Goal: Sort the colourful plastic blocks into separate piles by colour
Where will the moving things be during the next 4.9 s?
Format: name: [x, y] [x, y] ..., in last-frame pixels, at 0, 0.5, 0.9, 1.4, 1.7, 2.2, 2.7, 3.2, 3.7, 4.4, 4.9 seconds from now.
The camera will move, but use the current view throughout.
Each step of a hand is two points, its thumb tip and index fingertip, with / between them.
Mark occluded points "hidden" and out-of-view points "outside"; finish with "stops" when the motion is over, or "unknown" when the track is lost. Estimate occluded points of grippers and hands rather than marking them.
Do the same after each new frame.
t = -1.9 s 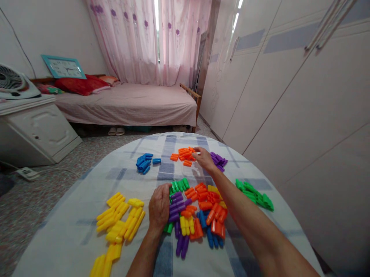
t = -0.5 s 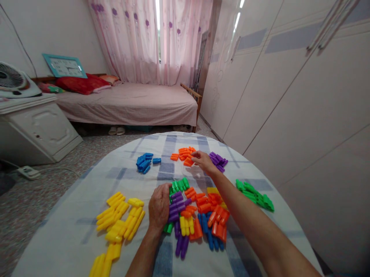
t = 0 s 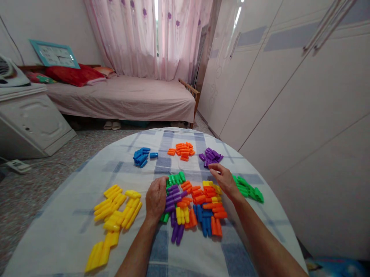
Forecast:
orange ridged block: [210, 201] [211, 197] [206, 170] [191, 160] stops
green block: [180, 177] [180, 177] [180, 177] [180, 177] [180, 177] [180, 177] [185, 174] [237, 183] hidden hidden hidden
green block: [172, 180] [172, 180] [172, 180] [172, 180] [172, 180] [172, 180] [172, 180] [172, 180] [172, 180] [238, 184] hidden
left hand: [164, 179]/[170, 180] [164, 180]/[169, 179] [164, 179]/[170, 179] [163, 179]/[168, 180] [166, 180]/[171, 184] [172, 184]/[171, 180] [173, 186]/[172, 180] [173, 186]/[172, 181] [169, 186]/[171, 181] stops
right hand: [212, 169]/[209, 166] [209, 196]/[206, 185] [204, 173]/[205, 167] [211, 166]/[211, 161] [220, 187]/[216, 183] [211, 186]/[207, 178] [186, 179]/[180, 173] [238, 185]/[233, 176] [191, 184]/[182, 176] [235, 187]/[234, 177] [232, 192]/[230, 182]

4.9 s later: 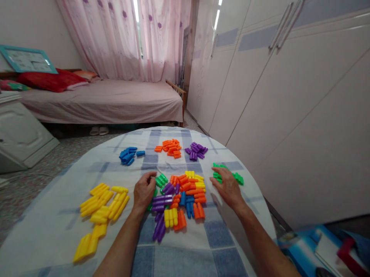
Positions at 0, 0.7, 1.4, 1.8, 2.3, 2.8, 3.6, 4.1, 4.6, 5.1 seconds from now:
green block: [161, 180] [159, 178] [158, 182] [183, 170] [222, 181] [217, 171] hidden hidden hidden hidden
left hand: [153, 179]/[156, 175] [151, 177]/[150, 170] [148, 179]/[150, 172] [150, 177]/[150, 171] [151, 177]/[151, 172] [152, 176]/[152, 172] [162, 179]/[163, 178] [169, 191]/[171, 185] [163, 193]/[163, 184] [170, 197]/[173, 192]
right hand: [212, 177]/[210, 169] [160, 179]/[160, 173] [157, 187]/[159, 180] [182, 173]/[180, 164] [221, 188]/[235, 173] [215, 176]/[226, 164] [207, 178]/[204, 174] [207, 179]/[203, 176] [206, 181]/[201, 177] [184, 197]/[178, 188]

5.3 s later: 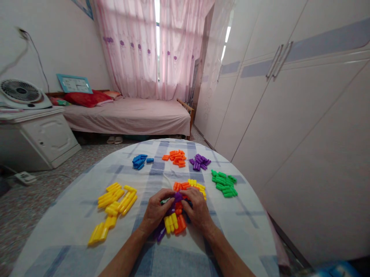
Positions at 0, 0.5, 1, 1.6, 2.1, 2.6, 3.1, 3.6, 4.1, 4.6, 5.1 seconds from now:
purple triple block: [178, 197] [195, 182] [203, 174] stops
orange block: hidden [186, 187] [186, 187] [185, 187] [186, 179] [176, 168] stops
yellow triple block: [193, 182] [193, 182] [193, 182] [193, 182] [193, 182] [193, 182] [193, 182] [193, 182] [193, 181] [148, 178] hidden
left hand: [174, 198]/[177, 194] [167, 192]/[170, 188] [155, 187]/[159, 183] [158, 189]/[161, 184] [159, 188]/[162, 185] [160, 188]/[163, 185] [160, 189]/[163, 186] [168, 190]/[171, 186] [194, 183]/[192, 179] [149, 182]/[149, 171] [170, 190]/[171, 184]
right hand: [184, 200]/[179, 193] [194, 186]/[193, 182] [198, 177]/[198, 173] [183, 186]/[184, 183] [184, 180]/[184, 175] [187, 166]/[186, 163] [199, 184]/[197, 184] [206, 180]/[200, 183] stops

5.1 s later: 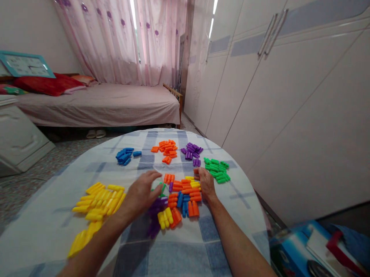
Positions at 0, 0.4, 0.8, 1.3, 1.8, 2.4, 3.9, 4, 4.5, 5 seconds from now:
yellow double block: [190, 179] [191, 180] [192, 181] [142, 175] [137, 178] [130, 183] stops
yellow double block: [195, 185] [195, 185] [195, 185] [195, 185] [195, 185] hidden [184, 183] [169, 178] [143, 181] [119, 185]
left hand: [161, 185]/[161, 178] [192, 181]/[192, 177] [190, 182]/[192, 179] [142, 176]/[144, 170] [146, 178]/[144, 173] [204, 192]/[203, 180] [184, 184]/[190, 182] [168, 179]/[173, 176] [138, 181]/[138, 181] [174, 180]/[176, 179]
right hand: [200, 168]/[193, 173] [204, 168]/[196, 169] [204, 168]/[196, 170] [203, 167]/[194, 170] [203, 167]/[194, 170] [207, 166]/[197, 170] [206, 166]/[196, 169] stops

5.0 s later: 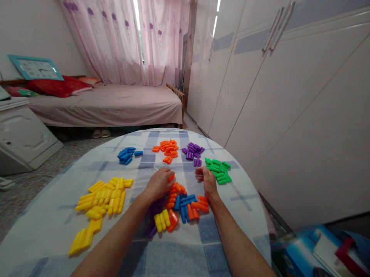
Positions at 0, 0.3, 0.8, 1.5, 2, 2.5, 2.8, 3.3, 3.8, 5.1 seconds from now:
orange triple block: [172, 178] [171, 177] [163, 154] [159, 153] hidden hidden hidden hidden hidden hidden
orange ridged block: [180, 189] [180, 189] [180, 189] [184, 186] [164, 158] [162, 158] [162, 158] hidden hidden hidden
orange triple block: [174, 188] [174, 188] [174, 188] [174, 188] [174, 188] [174, 190] [173, 178] [162, 158] hidden hidden
blue block: [180, 200] [180, 200] [180, 200] [180, 200] [180, 200] [180, 200] [180, 200] [180, 200] [187, 196] [132, 160]
left hand: [174, 180]/[176, 179] [171, 178]/[173, 175] [165, 157]/[164, 153] [184, 190]/[188, 185] [168, 165]/[167, 158] [177, 193]/[177, 189] [175, 181]/[174, 177] [172, 174]/[173, 169] [187, 200]/[188, 195] [154, 206]/[159, 196]

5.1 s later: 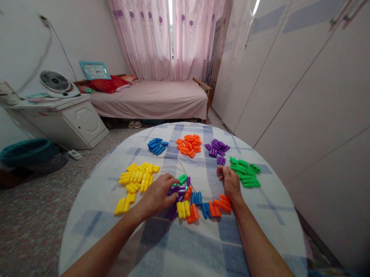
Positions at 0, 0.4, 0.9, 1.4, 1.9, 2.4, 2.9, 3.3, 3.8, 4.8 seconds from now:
long purple triple block: [178, 191] [176, 187] [192, 162] [213, 159] stops
small purple single block: [188, 181] [188, 181] [188, 181] [188, 181] [188, 181] [188, 181] [188, 182] [198, 170] [221, 152] hidden
left hand: [177, 193]/[181, 186] [175, 194]/[178, 181] [192, 170]/[192, 161] [190, 167]/[191, 161] [168, 181]/[174, 179] stops
right hand: [224, 166]/[218, 169] [223, 166]/[217, 169] [223, 166]/[217, 169] [223, 167]/[217, 170] [222, 167]/[217, 170] [217, 169]/[215, 169] [192, 185]/[180, 180] [199, 172]/[199, 172] [218, 152]/[219, 153] [200, 163]/[197, 158]

